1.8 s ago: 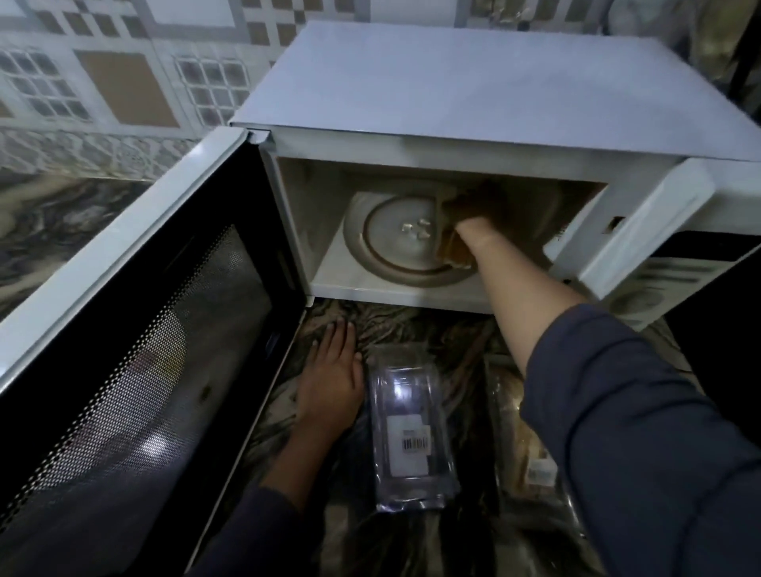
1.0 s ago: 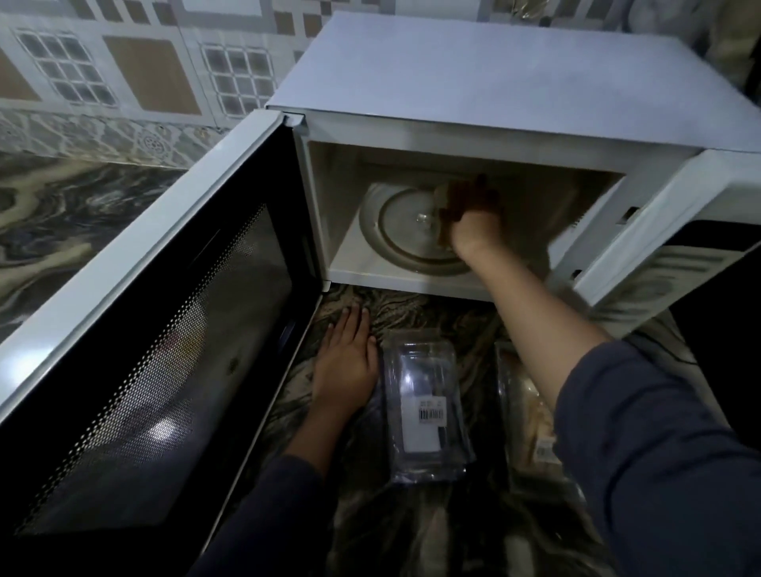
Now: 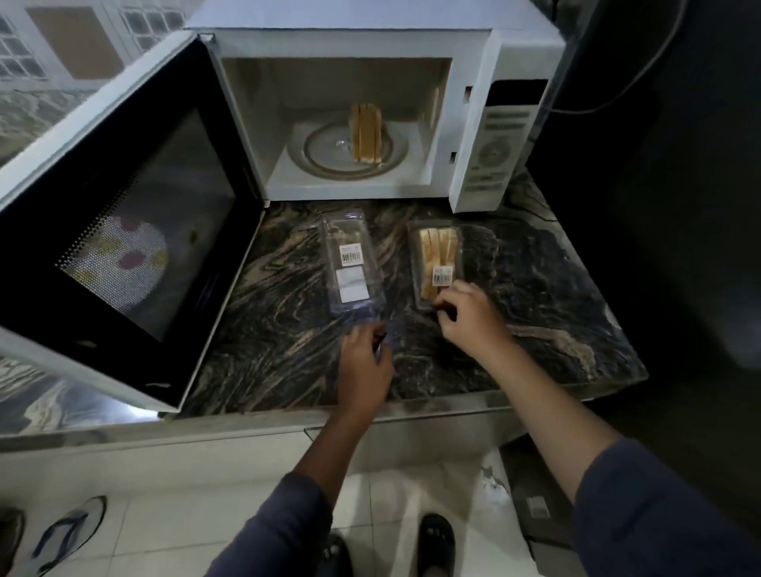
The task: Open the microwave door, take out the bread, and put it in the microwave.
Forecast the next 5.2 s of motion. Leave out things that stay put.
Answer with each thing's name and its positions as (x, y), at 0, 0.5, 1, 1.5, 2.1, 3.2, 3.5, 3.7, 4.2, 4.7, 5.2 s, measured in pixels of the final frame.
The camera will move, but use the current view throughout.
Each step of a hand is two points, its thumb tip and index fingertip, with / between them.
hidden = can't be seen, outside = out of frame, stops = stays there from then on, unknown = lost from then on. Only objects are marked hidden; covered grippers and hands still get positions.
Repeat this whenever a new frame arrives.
triangular bread sandwich: (438, 258) (438, 258) (438, 258) (438, 258) (438, 258) (436, 259) (467, 253) (503, 264) (541, 259) (451, 200) (363, 152)
clear plastic sandwich container: (436, 264) (440, 269) (439, 266) (438, 261) (440, 244) (438, 238) (446, 241) (453, 248) (432, 260) stops
left hand: (383, 340)/(382, 325) (430, 317)/(412, 301) (431, 317)/(415, 304) (434, 314)/(424, 302) (427, 170)/(395, 159) (438, 170)/(444, 178) (453, 192)/(448, 179) (453, 216)/(451, 201) (448, 282)/(447, 261) (356, 350)/(344, 324) (295, 288)/(284, 266)
right hand: (439, 311)/(434, 305) (442, 305)/(436, 312) (442, 303)/(439, 313) (439, 277)/(432, 281) (456, 158)/(450, 157) (425, 241)/(439, 236) (464, 232)/(466, 235) (504, 246)/(508, 245) (544, 240)/(556, 238) (443, 179)/(459, 169) (350, 132)/(378, 121)

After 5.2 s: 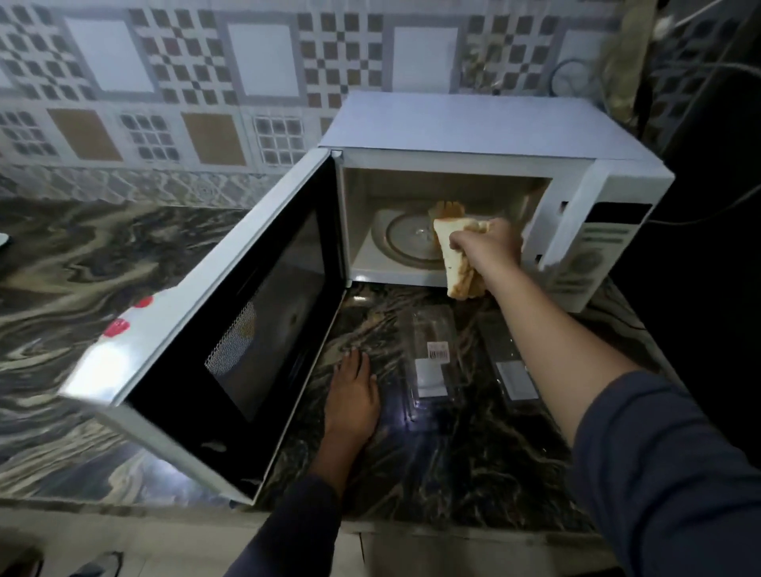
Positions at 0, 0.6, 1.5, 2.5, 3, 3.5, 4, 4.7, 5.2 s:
triangular bread sandwich: (460, 255) (415, 221) stops
left hand: (372, 373)/(362, 347) (389, 310)/(380, 290) (388, 317)/(381, 299) (388, 317)/(381, 301) (388, 311)/(381, 290) (384, 341)/(390, 343) (412, 406)/(412, 406) (415, 411)/(409, 408) (408, 406)/(410, 402)
right hand: (451, 237)/(474, 226) (397, 192)/(415, 198) (402, 210)/(408, 211) (408, 223)/(413, 195) (413, 229)/(420, 200) (450, 313)/(459, 296) (454, 413)/(456, 397) (451, 417)/(449, 415) (442, 404)/(445, 410)

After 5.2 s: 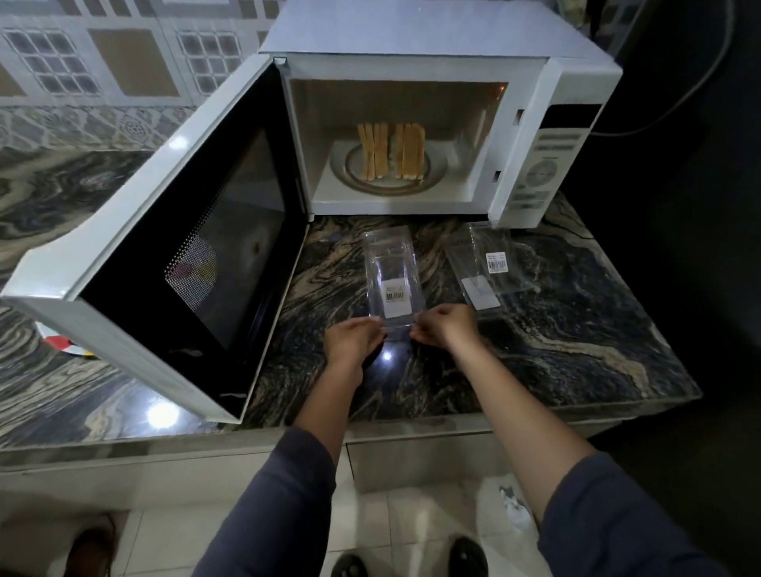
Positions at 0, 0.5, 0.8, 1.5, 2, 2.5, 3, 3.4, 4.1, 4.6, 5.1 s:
clear plastic sandwich container: (392, 282) (390, 286) (390, 290) (389, 283) (395, 286) (395, 286) (396, 278) (384, 284) (385, 285) (404, 153) (420, 0)
clear plastic sandwich container: (485, 268) (485, 268) (485, 268) (485, 268) (490, 271) (484, 280) (483, 278) (483, 277) (478, 281) (527, 153) outside
left hand: (382, 325)/(384, 320) (387, 329)/(384, 328) (391, 331)/(383, 329) (410, 301)/(409, 299) (480, 289)/(484, 305) (473, 321)/(477, 317) (437, 272)/(440, 277) (421, 288)/(352, 276) (414, 302)/(367, 273) (435, 182)/(372, 140) (441, 3)/outside
right hand: (414, 319)/(417, 323) (418, 322)/(419, 320) (416, 330)/(419, 322) (498, 315)/(489, 315) (514, 285)/(520, 299) (516, 315)/(517, 314) (512, 280)/(516, 281) (479, 291)/(513, 260) (474, 304)/(498, 273) (510, 193)/(559, 156) outside

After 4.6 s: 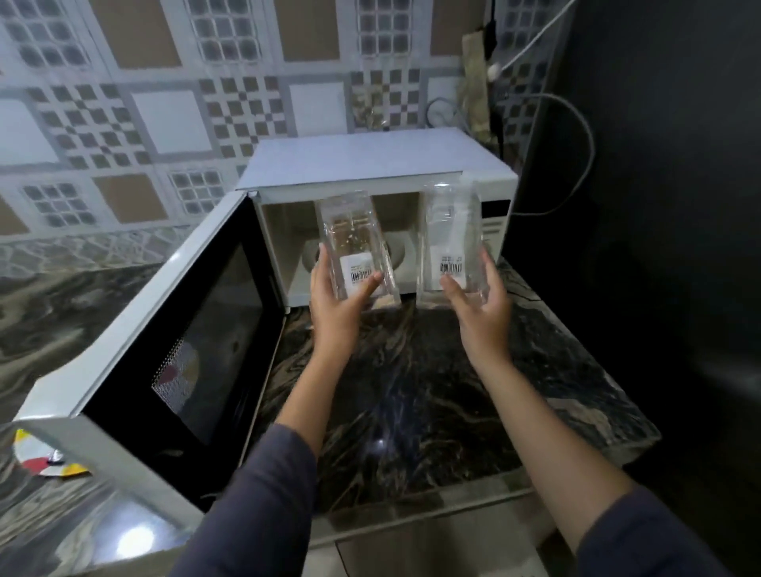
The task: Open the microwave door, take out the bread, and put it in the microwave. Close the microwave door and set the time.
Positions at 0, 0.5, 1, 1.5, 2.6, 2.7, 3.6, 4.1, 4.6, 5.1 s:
white microwave door with dark window: (196, 345) (196, 345) (196, 345) (196, 345) (276, 332) (297, 317) (347, 254) (344, 253) (349, 248) (354, 243)
clear plastic sandwich container: (357, 252) (358, 142) stops
clear plastic sandwich container: (452, 244) (421, 126) (408, 136) stops
left hand: (382, 274)/(329, 245) (373, 144)/(332, 134) (372, 136)/(344, 143) (338, 120)/(307, 116) (260, 416)/(264, 383) (335, 390)/(319, 354) (459, 252)/(438, 224) (454, 251)/(455, 267) (451, 245)/(454, 265) (450, 245)/(453, 264)
right hand: (442, 276)/(476, 244) (425, 130)/(428, 123) (416, 136)/(426, 141) (423, 137)/(434, 123) (271, 333)/(241, 327) (333, 316)/(303, 306) (462, 201)/(462, 181) (464, 197)/(475, 167) (458, 189)/(473, 177) (472, 203)/(497, 159)

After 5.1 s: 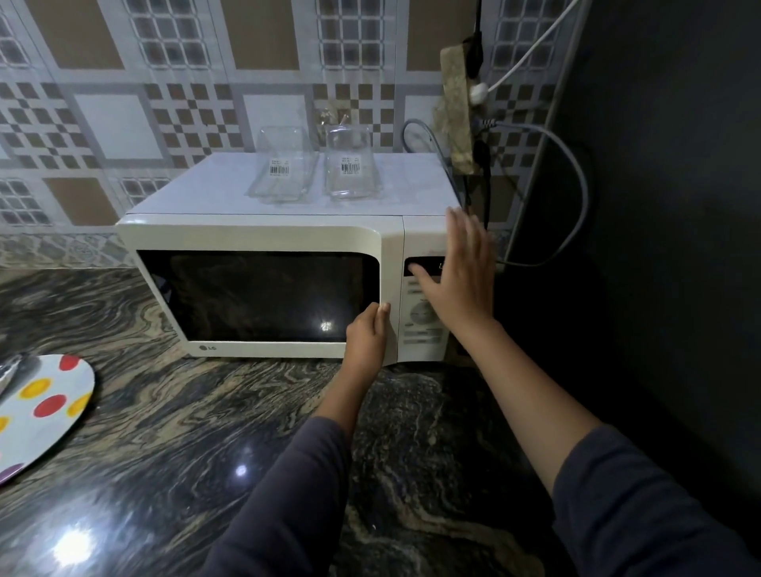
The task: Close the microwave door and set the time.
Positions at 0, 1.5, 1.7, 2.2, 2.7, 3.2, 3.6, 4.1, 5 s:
left hand: (386, 304)/(386, 329) (383, 310)/(384, 333) (383, 310)/(385, 332) (384, 309)/(387, 333) (379, 352)/(373, 341) (373, 395)/(361, 367) stops
right hand: (412, 259)/(449, 206) (422, 331)/(452, 300) (426, 327)/(452, 299) (421, 314)/(448, 297) (436, 345)/(458, 326) (431, 393)/(440, 368) stops

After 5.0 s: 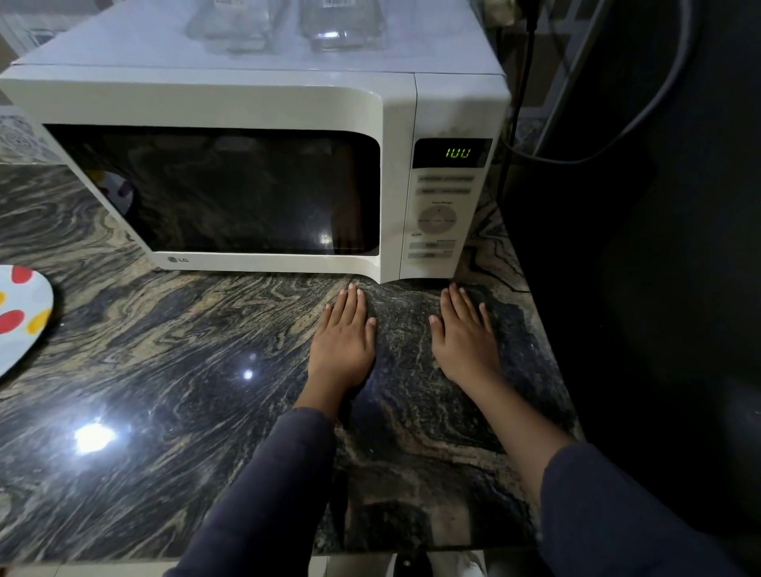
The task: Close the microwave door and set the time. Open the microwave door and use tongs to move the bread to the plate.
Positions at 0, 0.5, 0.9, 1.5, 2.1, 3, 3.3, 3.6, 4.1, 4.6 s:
white microwave door with dark window: (226, 184) (226, 184) (226, 184) (226, 184) (233, 190) (184, 255) outside outside outside outside
left hand: (370, 316)/(358, 284) (370, 315)/(358, 282) (370, 317)/(358, 284) (371, 305)/(359, 285) (379, 190)/(389, 207) (309, 327)/(322, 351) (106, 501)/(138, 507) outside outside outside
right hand: (435, 314)/(447, 285) (428, 258)/(461, 230) (423, 256)/(462, 222) (457, 198)/(485, 162) (449, 106)/(460, 74) (389, 163)/(392, 144) outside outside outside outside

